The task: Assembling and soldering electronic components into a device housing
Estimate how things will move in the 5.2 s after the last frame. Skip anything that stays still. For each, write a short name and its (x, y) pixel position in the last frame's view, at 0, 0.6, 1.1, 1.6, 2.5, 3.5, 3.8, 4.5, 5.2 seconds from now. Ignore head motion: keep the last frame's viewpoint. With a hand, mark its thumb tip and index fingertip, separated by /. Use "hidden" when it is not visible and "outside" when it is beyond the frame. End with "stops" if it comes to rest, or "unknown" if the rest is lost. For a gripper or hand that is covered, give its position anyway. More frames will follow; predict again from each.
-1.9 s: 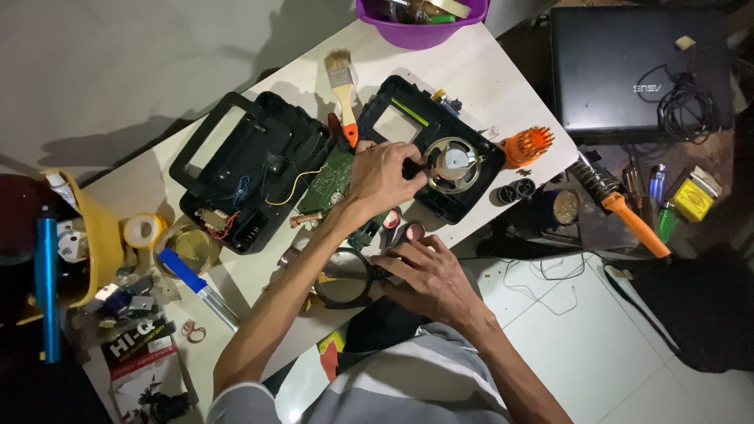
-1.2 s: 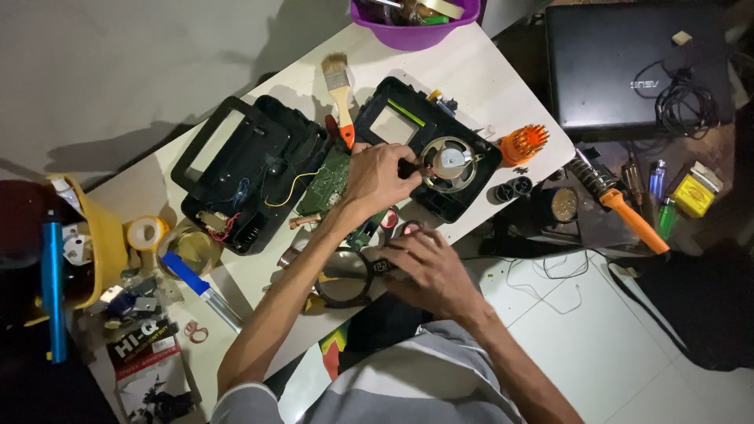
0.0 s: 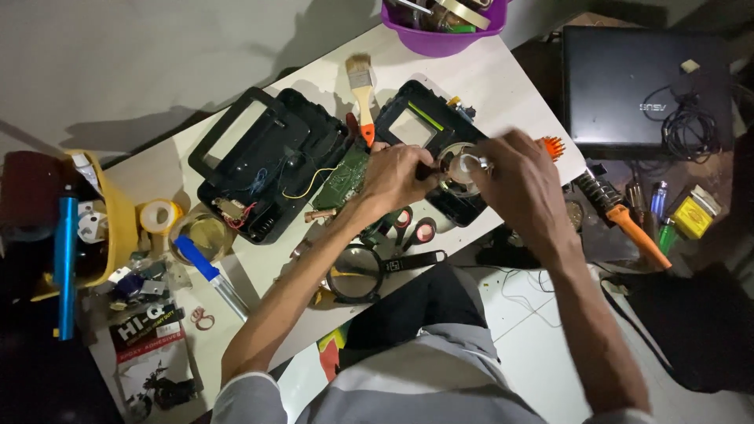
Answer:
black magnifying glass: (372, 269) (372, 269) (372, 269) (372, 269) (372, 269) (372, 269) (372, 269) (374, 270) (464, 129)
thin dark speaker wire: (437, 172) (432, 170) (434, 169) (429, 168) (431, 166) (436, 169) (435, 167) (412, 184) (412, 184)
left hand: (429, 177)/(428, 167) (434, 176)/(429, 167) (437, 173)/(432, 163) (434, 174)/(430, 162) (433, 169)/(437, 159) (438, 173)/(440, 160) (435, 173)/(440, 162) (375, 161)/(381, 152) (257, 289)/(252, 277)
right hand: (467, 165)/(471, 155) (484, 196)/(500, 188) (489, 191)/(505, 189) (478, 197)/(491, 187) (481, 195)/(490, 183) (484, 195)/(498, 185) (481, 197)/(493, 189) (416, 285)/(413, 255) (502, 161)/(500, 136)

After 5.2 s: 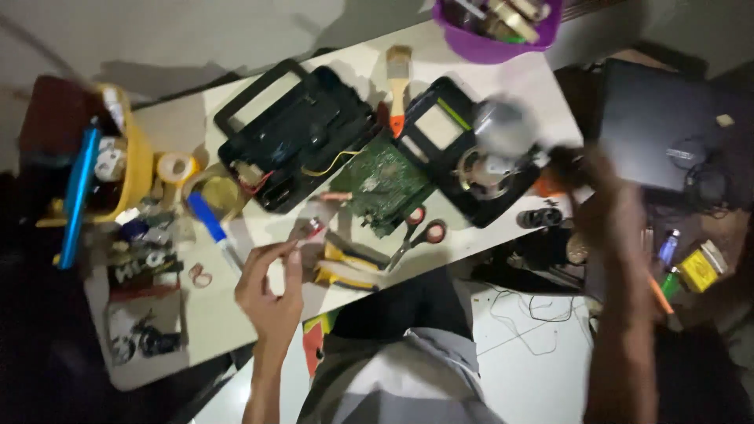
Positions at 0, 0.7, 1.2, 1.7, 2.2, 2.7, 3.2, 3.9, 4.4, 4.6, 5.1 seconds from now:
black magnifying glass: (521, 138) (537, 118) (547, 107) stops
red solder wire spool: (312, 227) (312, 227) (300, 238) (402, 260) (415, 259) (399, 243) (417, 189) (443, 148) (444, 156) (452, 165) (451, 171)
left hand: (297, 254)/(294, 241) (298, 254)/(288, 236) (310, 246)/(306, 229) (424, 269)/(421, 243) (442, 265)/(443, 243) (448, 247)/(448, 241) (486, 206)/(476, 203) (491, 180)/(485, 175) (489, 171)/(469, 172) (486, 179)/(480, 172) (480, 179)/(476, 171)

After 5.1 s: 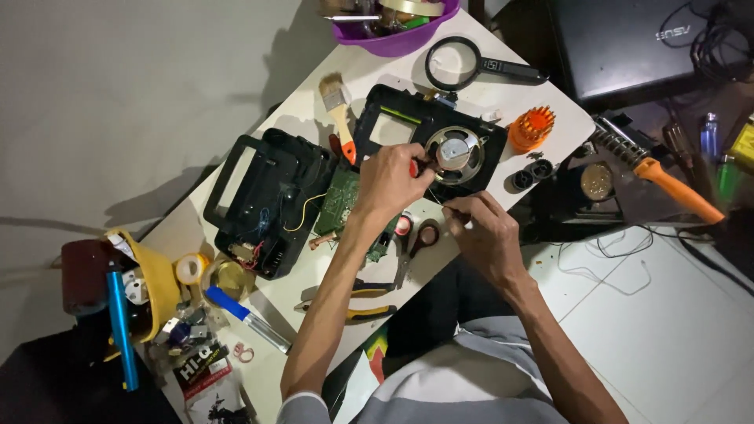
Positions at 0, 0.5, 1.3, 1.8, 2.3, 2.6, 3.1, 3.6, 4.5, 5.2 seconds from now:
red solder wire spool: (416, 167) (410, 163) (395, 157) (396, 147) (396, 150) (401, 159) (415, 163) (410, 162) (409, 166) (404, 161)
orange soldering iron: (654, 173) (654, 173) (654, 173) (654, 173) (685, 184) (733, 211) outside (720, 220) (582, 205) (573, 202)
left hand: (428, 172)/(425, 164) (422, 166)/(421, 161) (413, 159)/(413, 157) (415, 150)/(412, 146) (419, 153)/(412, 155) (427, 166)/(415, 166) (431, 168)/(428, 161) (423, 166)/(420, 161) (420, 176)/(417, 167) (426, 175)/(418, 164)
right hand: (450, 211)/(447, 206) (453, 209)/(449, 204) (506, 200)/(504, 198) (659, 189)/(660, 183) (694, 184)/(696, 173) (752, 221)/(746, 213) outside (746, 238)/(722, 218) (586, 218)/(593, 199) (576, 213)/(586, 200)

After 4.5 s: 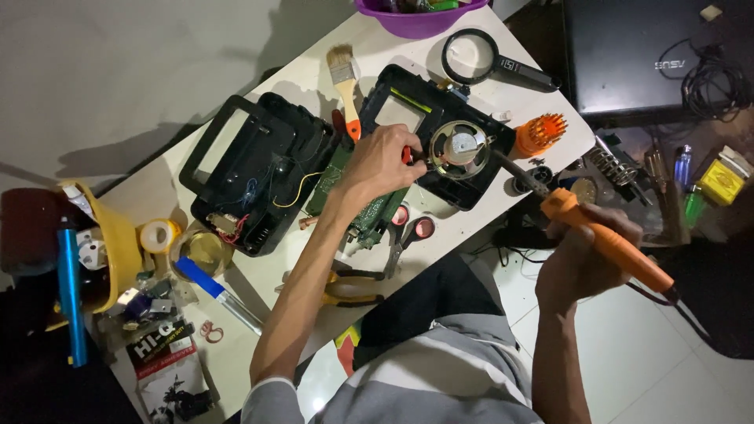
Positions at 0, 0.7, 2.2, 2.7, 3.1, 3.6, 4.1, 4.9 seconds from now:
red solder wire spool: (408, 154) (405, 148) (407, 138) (410, 139) (411, 139) stops
orange soldering iron: (573, 214) (576, 212) (480, 213) (471, 214) (468, 212) stops
left hand: (419, 166)/(415, 157) (426, 166)/(420, 154) (424, 143)/(420, 136) (424, 143)/(421, 137) (426, 144)/(424, 138) stops
right hand: (588, 227)/(594, 210) (577, 221)/(587, 209) (480, 226)/(495, 212) (482, 223)/(494, 213) stops

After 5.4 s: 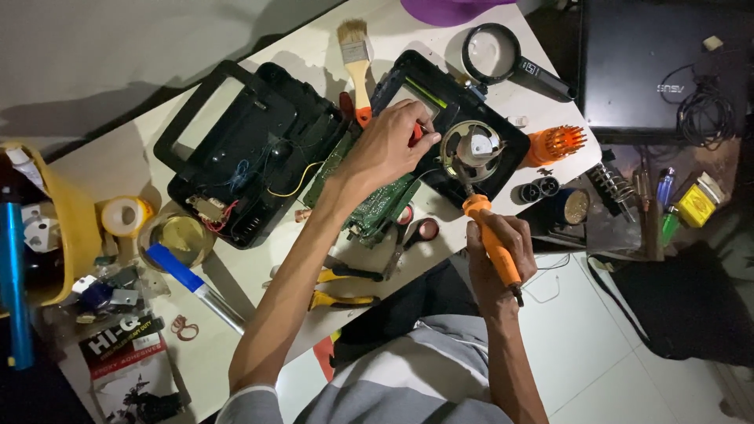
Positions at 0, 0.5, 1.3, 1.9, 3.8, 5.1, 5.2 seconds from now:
red solder wire spool: (416, 132) (416, 133) (419, 136) (414, 131) (385, 121) (432, 139) (432, 139)
orange soldering iron: (482, 216) (482, 217) (482, 216) (487, 241) hidden (579, 231) (576, 230)
left hand: (432, 137)/(429, 132) (430, 139)/(428, 134) (432, 141)/(430, 134) (431, 136)/(429, 131) (406, 134)/(399, 134) (440, 148)/(451, 145) (438, 147)/(455, 147)
right hand: (473, 223)/(487, 213) (470, 225)/(485, 214) (468, 225)/(485, 214) (481, 246)/(494, 240) outside (547, 227)/(561, 224) (547, 229)/(563, 227)

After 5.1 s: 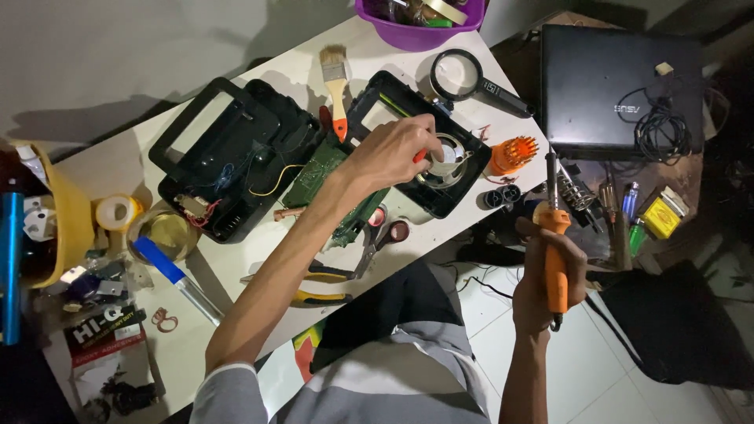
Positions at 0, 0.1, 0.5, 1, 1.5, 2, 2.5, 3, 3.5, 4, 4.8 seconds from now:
red solder wire spool: (421, 154) (420, 155) (408, 144) (394, 148) (373, 149) (236, 236) (189, 289) stops
orange soldering iron: (553, 231) (550, 230) (539, 234) (478, 236) (488, 245) (489, 244) (477, 243) (492, 248) (503, 253) (496, 253) (482, 252)
left hand: (426, 161)/(436, 158) (424, 160)/(440, 160) (423, 154)/(430, 145) (411, 154)/(410, 150) (389, 155)/(383, 151) (239, 252)/(228, 232) (199, 298)/(187, 271) (279, 221)/(268, 210) (399, 183)/(393, 166) (398, 181)/(396, 174) (402, 185)/(400, 174)
right hand: (524, 229)/(536, 225) (524, 231)/(537, 228) (520, 236)/(544, 220) (470, 241)/(484, 228) (483, 250)/(498, 240) (494, 247)/(506, 243) (476, 243)/(492, 238) (495, 254)/(508, 245) (501, 260)/(516, 253) (490, 260)/(509, 251) (477, 259)/(493, 248)

